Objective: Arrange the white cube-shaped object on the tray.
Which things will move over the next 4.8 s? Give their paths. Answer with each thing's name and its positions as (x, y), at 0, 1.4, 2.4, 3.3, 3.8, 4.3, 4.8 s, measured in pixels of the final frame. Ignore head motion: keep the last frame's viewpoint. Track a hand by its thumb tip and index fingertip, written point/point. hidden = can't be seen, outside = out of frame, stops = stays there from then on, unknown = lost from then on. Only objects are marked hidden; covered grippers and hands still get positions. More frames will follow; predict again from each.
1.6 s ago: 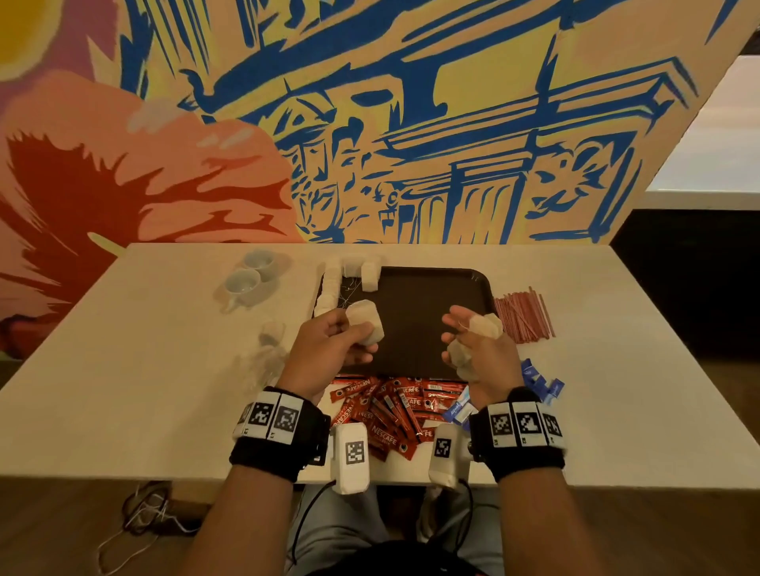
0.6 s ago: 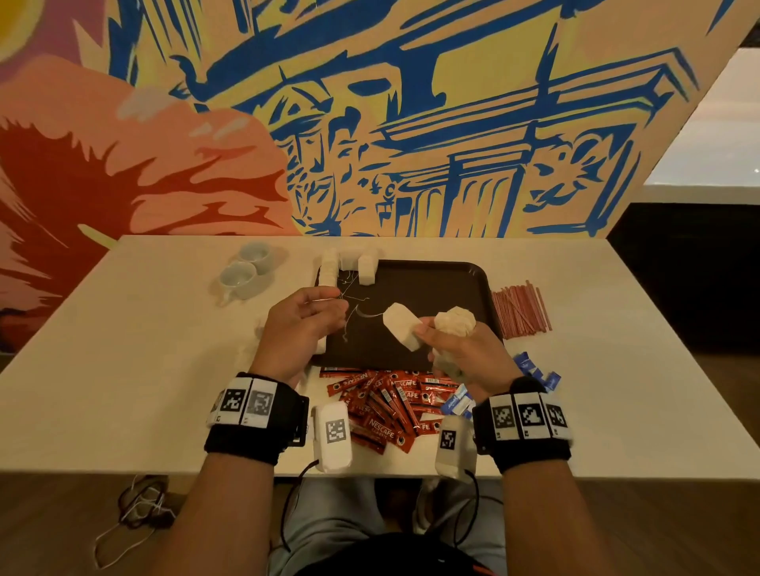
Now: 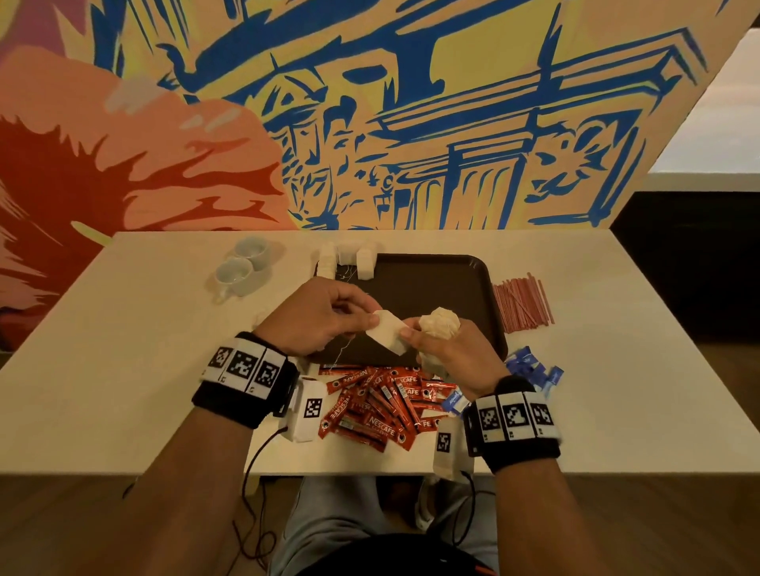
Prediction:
bunch of white tea bags: (439, 325) (444, 312) (445, 311) (460, 320) (494, 316) (442, 324) (434, 298)
white tea bag: (389, 331) (367, 273) (367, 271) (367, 271) (367, 271) (367, 271) hidden
white tea bag: hidden hidden hidden (411, 337) (391, 331) (392, 325) (364, 270)
left hand: (376, 319)/(379, 312) (371, 261)/(370, 261) (390, 295)/(394, 292) (410, 349)/(408, 341) (392, 342)/(392, 342) (389, 328)/(394, 317) (353, 255)/(357, 253)
right hand: (407, 328)/(403, 327) (441, 308)/(421, 305) (432, 303)/(420, 305) (427, 311)/(424, 326) (471, 300)/(456, 297) (404, 329)/(406, 331) (412, 286)/(399, 302)

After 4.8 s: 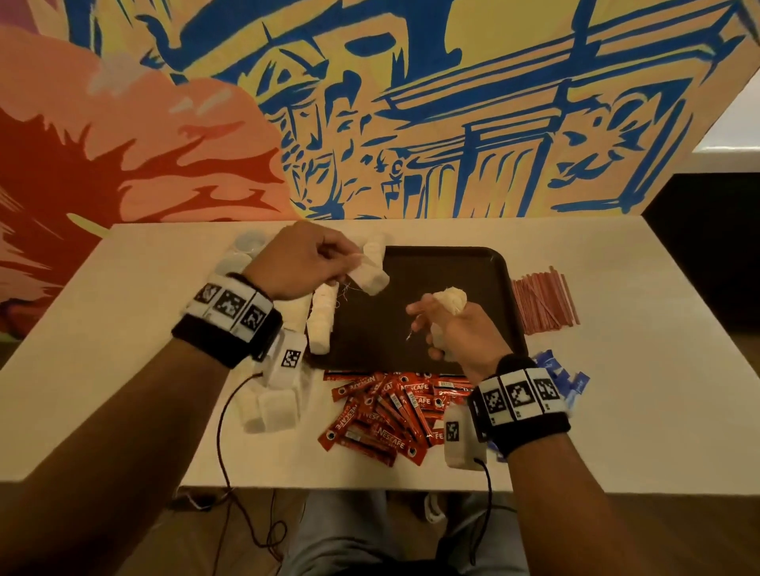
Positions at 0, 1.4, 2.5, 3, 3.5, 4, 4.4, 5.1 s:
bunch of white tea bags: (449, 306) (431, 290) (431, 333) (453, 323) (475, 321) (427, 310) (428, 303) (448, 299)
white tea bag: hidden hidden (388, 345) (365, 356) (359, 334) (373, 310) (387, 303) (369, 272)
left hand: (357, 258)/(362, 256) (371, 258)/(373, 253) (385, 353)/(383, 338) (365, 358)/(362, 360) (351, 338)/(352, 323) (366, 313)/(367, 300) (378, 293)/(381, 288) (370, 265)/(368, 264)
right hand: (424, 293)/(410, 309) (429, 282)/(403, 287) (394, 328)/(389, 339) (430, 313)/(417, 307) (444, 323)/(432, 309) (385, 320)/(387, 317) (389, 314)/(396, 311) (427, 294)/(417, 294)

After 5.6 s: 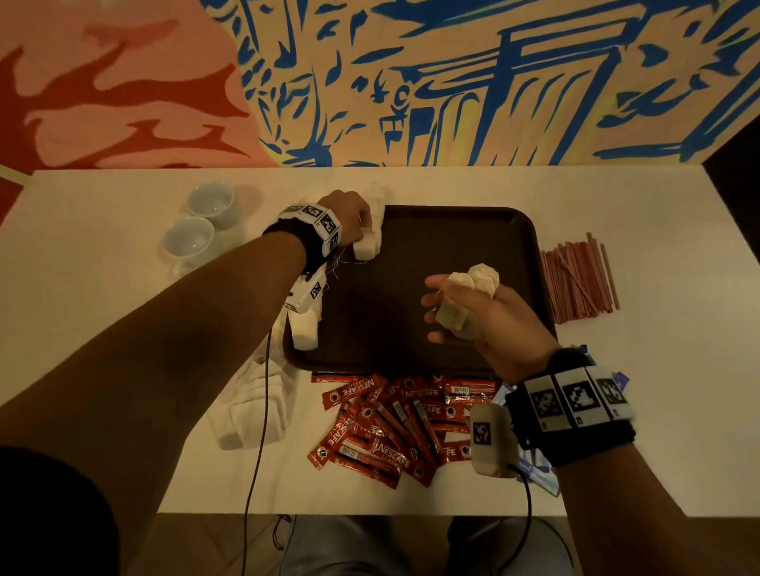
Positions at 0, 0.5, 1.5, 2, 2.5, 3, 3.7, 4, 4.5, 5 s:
bunch of white tea bags: (468, 296) (463, 295) (459, 331) (484, 363) (475, 323) (459, 297) (459, 296) (444, 294) (450, 350) (468, 404)
white tea bag: hidden hidden (413, 357) (390, 381) (347, 239) (363, 264) (365, 256) stops
white tea bag: hidden hidden hidden hidden hidden hidden hidden hidden (412, 377) (409, 413)
left hand: (360, 232)/(366, 229) (362, 233)/(369, 226) (407, 329)/(412, 315) (385, 353)/(383, 343) (350, 221)/(346, 222) (366, 250)/(363, 250) (369, 230)/(364, 220) (377, 224)/(375, 223) (403, 356)/(406, 341) (398, 386)/(398, 366)
right hand: (447, 281)/(428, 284) (446, 280)/(425, 282) (411, 351)/(409, 328) (457, 353)/(433, 364) (449, 309)/(435, 311) (444, 283)/(425, 290) (443, 283)/(425, 287) (446, 300)/(411, 289) (421, 358)/(410, 343) (418, 430)/(420, 418)

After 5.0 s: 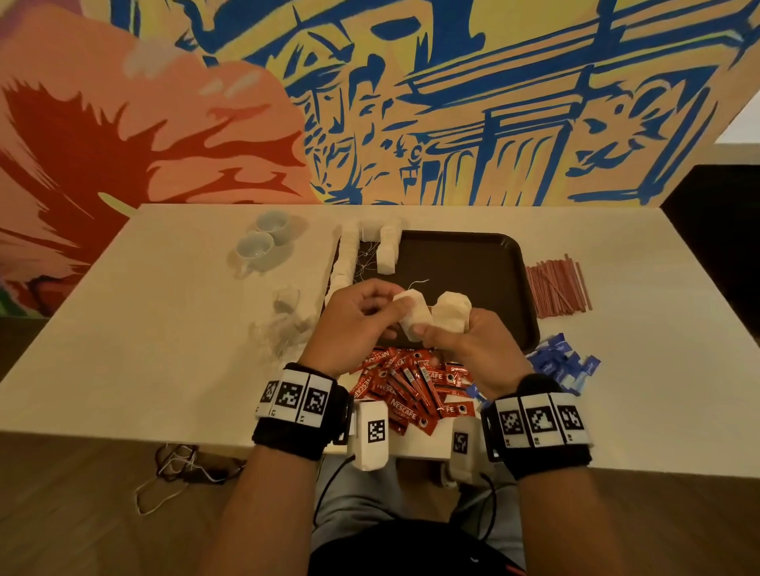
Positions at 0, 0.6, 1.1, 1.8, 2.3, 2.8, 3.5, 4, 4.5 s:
bunch of white tea bags: (451, 312) (449, 309) (454, 300) (443, 281) (444, 283) (442, 285) (445, 306) (442, 311) (453, 302)
white tea bag: (413, 314) (404, 319) (379, 217) (383, 266) (386, 262) (386, 262) (386, 262) (386, 262) hidden
white tea bag: hidden hidden hidden hidden hidden hidden (412, 315) (403, 301) (391, 244)
left hand: (407, 301)/(407, 294) (394, 304)/(396, 298) (381, 202)/(379, 201) (382, 259)/(384, 259) (385, 251)/(386, 250) (394, 232)/(393, 230) (403, 297)/(407, 291) (392, 283)/(396, 282) (384, 228)/(384, 226)
right hand: (419, 328)/(421, 325) (421, 317)/(417, 319) (452, 300)/(431, 292) (442, 282)/(427, 276) (442, 284)/(427, 279) (436, 285)/(429, 278) (430, 303)/(426, 299) (421, 295)/(410, 299) (434, 298)/(428, 287)

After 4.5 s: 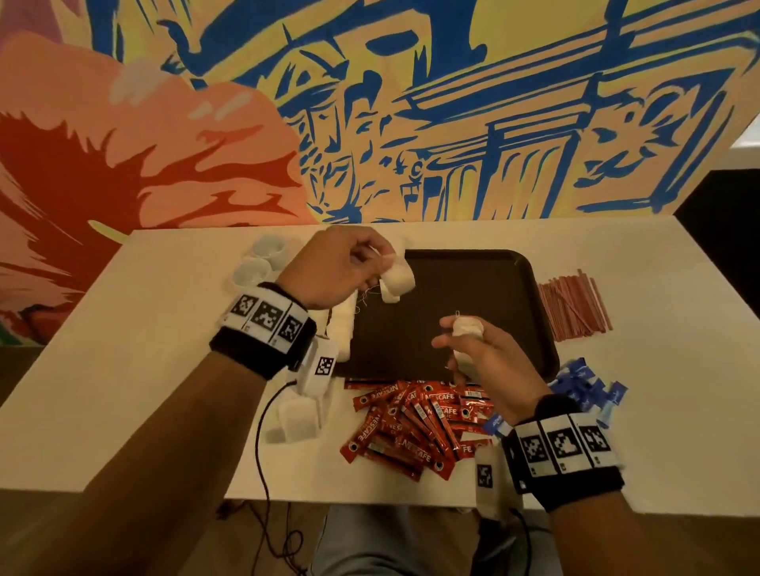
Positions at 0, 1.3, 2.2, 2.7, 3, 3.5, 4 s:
bunch of white tea bags: (468, 338) (454, 322) (473, 337) (469, 366) (472, 363) (468, 348) (463, 312)
white tea bag: (397, 276) (392, 301) (395, 301) (395, 301) (395, 301) (395, 301) hidden
white tea bag: hidden hidden (434, 336) (427, 362) (432, 365) (426, 353) (410, 306)
left hand: (388, 260)/(389, 257) (389, 281)/(385, 280) (419, 329)/(422, 322) (426, 350)/(425, 339) (418, 356)/(429, 343) (407, 337)/(423, 330) (399, 291)/(404, 283)
right hand: (447, 334)/(439, 322) (452, 312)/(437, 315) (451, 338)/(444, 339) (438, 374)/(435, 380) (443, 370)/(437, 377) (437, 355)/(436, 358) (439, 305)/(430, 311)

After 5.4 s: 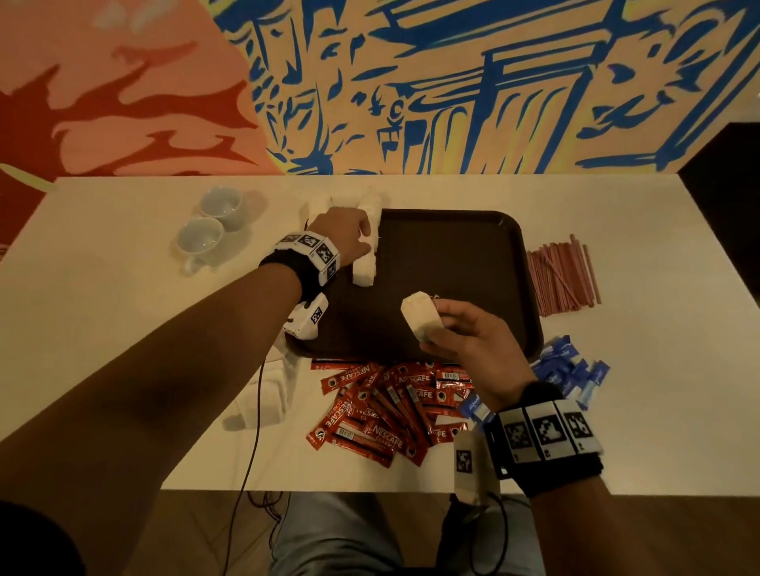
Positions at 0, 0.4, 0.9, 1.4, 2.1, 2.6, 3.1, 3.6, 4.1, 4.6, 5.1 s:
white tea bag: (422, 316) (410, 339) (401, 359) (356, 273) stops
white tea bag: hidden hidden hidden hidden hidden (240, 306) (240, 306) (233, 311) (139, 307) (250, 396) (319, 406)
white tea bag: hidden hidden hidden hidden hidden hidden hidden (263, 335) (244, 308) (276, 360) (325, 376)
left hand: (369, 248)/(365, 236) (402, 324)/(406, 317) (393, 347)/(398, 338) (347, 256)/(348, 255) (263, 249)/(266, 243) (205, 331)/(207, 319) (248, 299)/(231, 278) (227, 305)/(226, 295) (131, 304)/(132, 303) (239, 413)/(225, 395) (279, 408)/(279, 390)
right hand: (431, 331)/(429, 304) (422, 357)/(419, 327) (403, 361)/(395, 358) (381, 380)/(380, 364) (309, 375)/(308, 348) (256, 319)/(263, 300) (275, 341)/(270, 316) (266, 339)/(264, 330) (247, 323)/(243, 308) (260, 375)/(252, 382) (298, 409)/(290, 404)

